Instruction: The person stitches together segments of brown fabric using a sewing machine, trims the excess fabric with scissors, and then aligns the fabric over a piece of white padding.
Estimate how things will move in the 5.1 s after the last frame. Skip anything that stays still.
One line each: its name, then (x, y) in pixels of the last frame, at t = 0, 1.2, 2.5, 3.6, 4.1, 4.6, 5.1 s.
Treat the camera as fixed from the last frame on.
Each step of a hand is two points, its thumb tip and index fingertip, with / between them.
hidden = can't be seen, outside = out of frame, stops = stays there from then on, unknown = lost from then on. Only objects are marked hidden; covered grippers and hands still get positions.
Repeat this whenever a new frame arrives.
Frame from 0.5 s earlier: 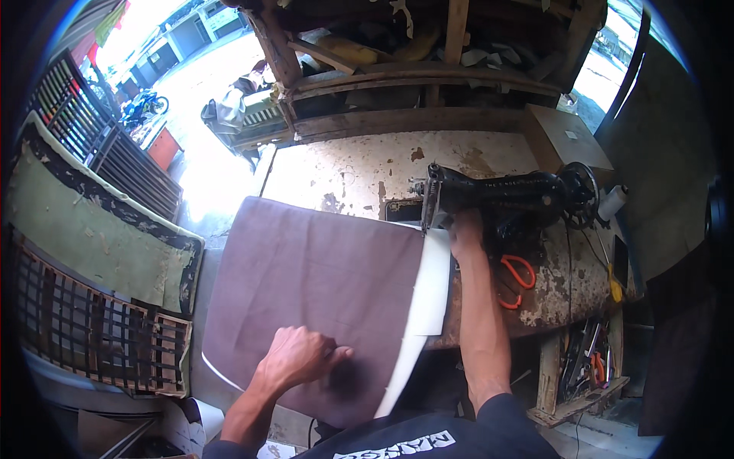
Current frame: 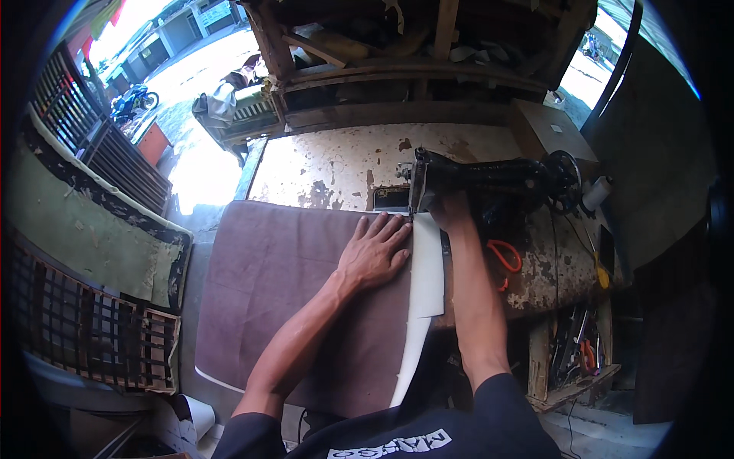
brown fabric panel with white padding: (307, 301) (317, 300) (324, 265) (332, 233) (330, 216) (332, 207) (331, 199)
left hand: (402, 253)/(404, 223) (250, 261)/(242, 242) unknown
right hand: (428, 188)/(426, 181) (396, 363)/(404, 368) (412, 342)/(410, 341) (397, 330)/(412, 303) (400, 314)/(413, 287) (406, 294)/(413, 269) (405, 280)/(411, 254)

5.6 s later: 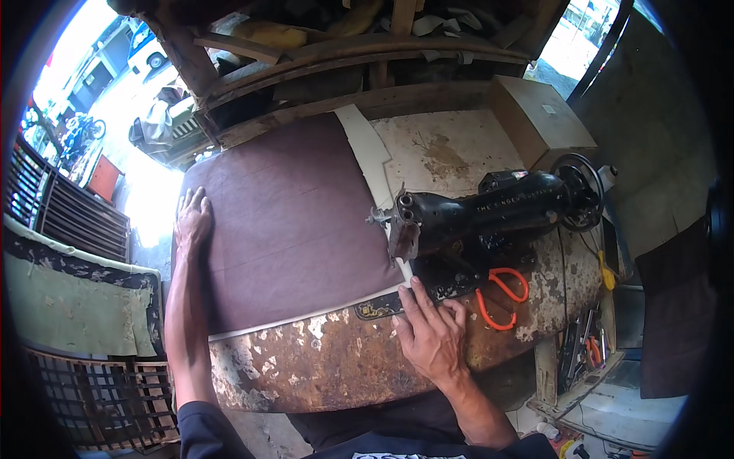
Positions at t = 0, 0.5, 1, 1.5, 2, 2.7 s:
brown fabric panel with white padding: (292, 219) (287, 218) (283, 217) (280, 216) (271, 337) (302, 383)
right hand: (402, 320)/(406, 290) (404, 320)/(411, 292) (403, 320)/(411, 294) (429, 255)/(420, 250) (440, 220)/(427, 216) (410, 435)/(398, 433)

